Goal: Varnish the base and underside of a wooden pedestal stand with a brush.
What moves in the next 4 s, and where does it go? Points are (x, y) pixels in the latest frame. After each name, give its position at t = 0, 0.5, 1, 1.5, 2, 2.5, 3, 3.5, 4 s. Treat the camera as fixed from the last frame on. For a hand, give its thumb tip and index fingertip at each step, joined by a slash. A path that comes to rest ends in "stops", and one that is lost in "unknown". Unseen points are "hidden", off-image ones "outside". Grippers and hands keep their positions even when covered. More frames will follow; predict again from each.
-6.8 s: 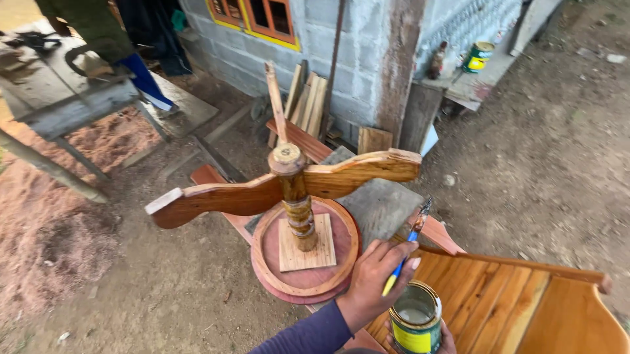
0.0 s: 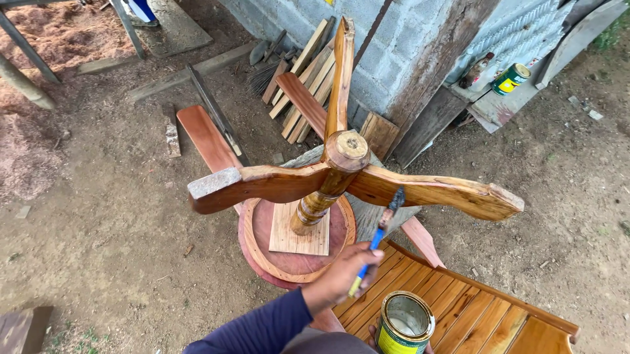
blue-handled paintbrush: (378, 238) (369, 233) (404, 260) (345, 231) (400, 248) (362, 244) (381, 252) (394, 252) (379, 232)
open green and yellow varnish can: hidden hidden hidden (392, 328) (393, 332) (396, 336) stops
left hand: (379, 255)/(375, 263) (379, 246)/(379, 252) (402, 279)/(396, 286) (347, 247)/(343, 255) (413, 268)/(410, 274) (372, 260)/(371, 267) (386, 270)/(381, 277) (403, 271)/(400, 277) (393, 247)/(393, 256)

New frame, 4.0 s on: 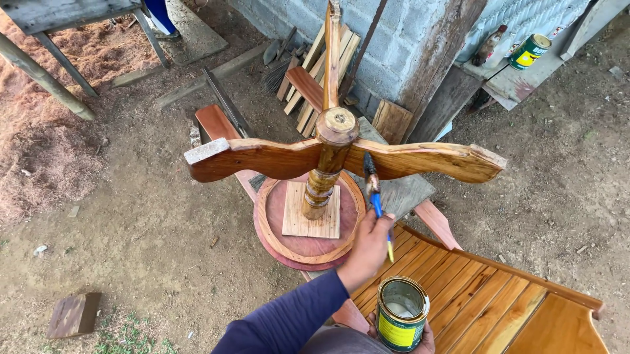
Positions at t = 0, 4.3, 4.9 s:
blue-handled paintbrush: (376, 202) (477, 234) (486, 243)
open green and yellow varnish can: (402, 313) hidden (412, 328)
left hand: (390, 216)/(390, 224) (497, 253)/(493, 263) (503, 268)/(492, 272)

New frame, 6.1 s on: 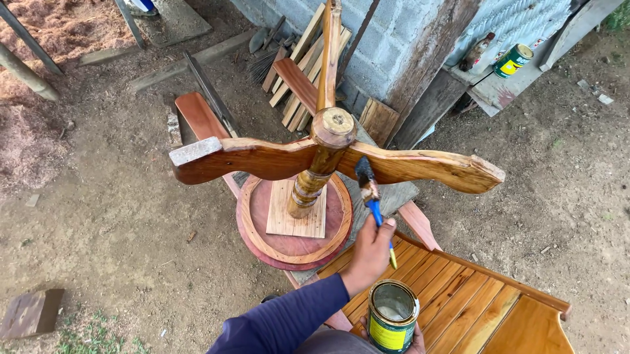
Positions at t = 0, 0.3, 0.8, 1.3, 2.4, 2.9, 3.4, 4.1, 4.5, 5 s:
blue-handled paintbrush: (374, 207) (397, 231) (328, 230) (315, 234) (380, 261) (375, 261) (371, 261) (337, 261) (316, 256) (302, 250)
open green and yellow varnish can: (392, 316) (387, 315) (374, 283) (391, 272) (374, 282) (369, 282) (368, 279) (361, 270) (358, 271) (355, 261)
left hand: (390, 222)/(389, 230) (403, 248)/(395, 254) (328, 256)/(322, 237) (322, 251)/(324, 236) (382, 271)/(384, 258) (378, 271)/(377, 259) (375, 270)/(372, 258) (328, 265)/(332, 258) (291, 249)/(299, 246) (277, 249)/(288, 246)
right hand: (414, 318)/(386, 304) (409, 314)/(383, 300) (396, 283)/(366, 272) (411, 246)/(377, 231) (401, 275)/(374, 260) (397, 273)/(369, 261) (398, 272)/(368, 258) (394, 269)/(363, 253) (389, 268)/(360, 255) (383, 261)/(354, 246)

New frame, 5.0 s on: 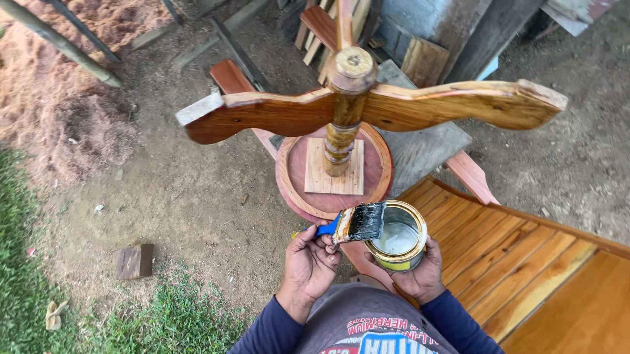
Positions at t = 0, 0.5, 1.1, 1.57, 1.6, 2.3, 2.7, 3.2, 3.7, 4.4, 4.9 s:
blue-handled paintbrush: (337, 227) (319, 213) (290, 199) (275, 177) (276, 176) (295, 170) (308, 170) (310, 176) (323, 175) (312, 208) (297, 205)
open green and yellow varnish can: (396, 236) (378, 210) (371, 212) (373, 214) (373, 214) (374, 218) (372, 218) (372, 220) (379, 227) (372, 230) (374, 231)
left hand: (311, 228)/(322, 224) (290, 225)/(300, 214) (276, 225)/(271, 209) (283, 197)/(275, 188) (283, 196)/(274, 187) (300, 194)/(295, 180) (316, 194)/(309, 176) (322, 206)/(322, 188) (325, 201)/(319, 182) (309, 215)/(306, 205) (304, 204)/(300, 198)
right hand: (427, 235)/(394, 219) (410, 209)/(371, 198) (404, 210)/(363, 197) (403, 211)/(362, 201) (403, 211)/(362, 201) (402, 214)/(364, 204) (401, 214)/(362, 206) (400, 216)/(364, 209) (408, 225)/(372, 216) (400, 226)/(364, 222) (400, 226)/(366, 221)

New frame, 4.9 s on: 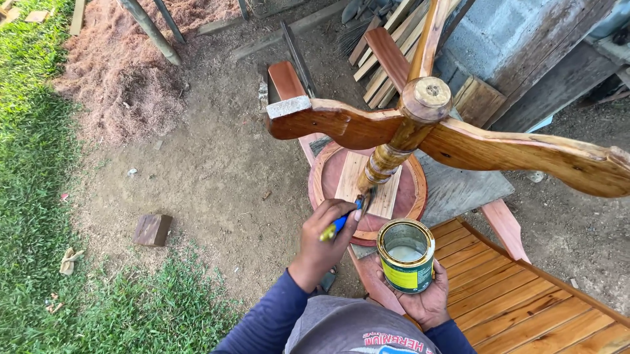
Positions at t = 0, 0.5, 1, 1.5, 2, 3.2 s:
blue-handled paintbrush: (350, 213) (373, 181) (344, 182) (350, 181) (357, 179) (324, 191)
left hand: (357, 214)/(354, 207) (391, 211)/(383, 186) (354, 207)/(357, 192) (371, 204)/(373, 192) (393, 211)/(382, 189) (340, 211)/(342, 203)
right hand: (435, 257)/(399, 244) (436, 260)/(401, 249) (440, 260)/(400, 247) (438, 259)/(401, 246) (442, 261)/(403, 247) (446, 264)/(406, 251)

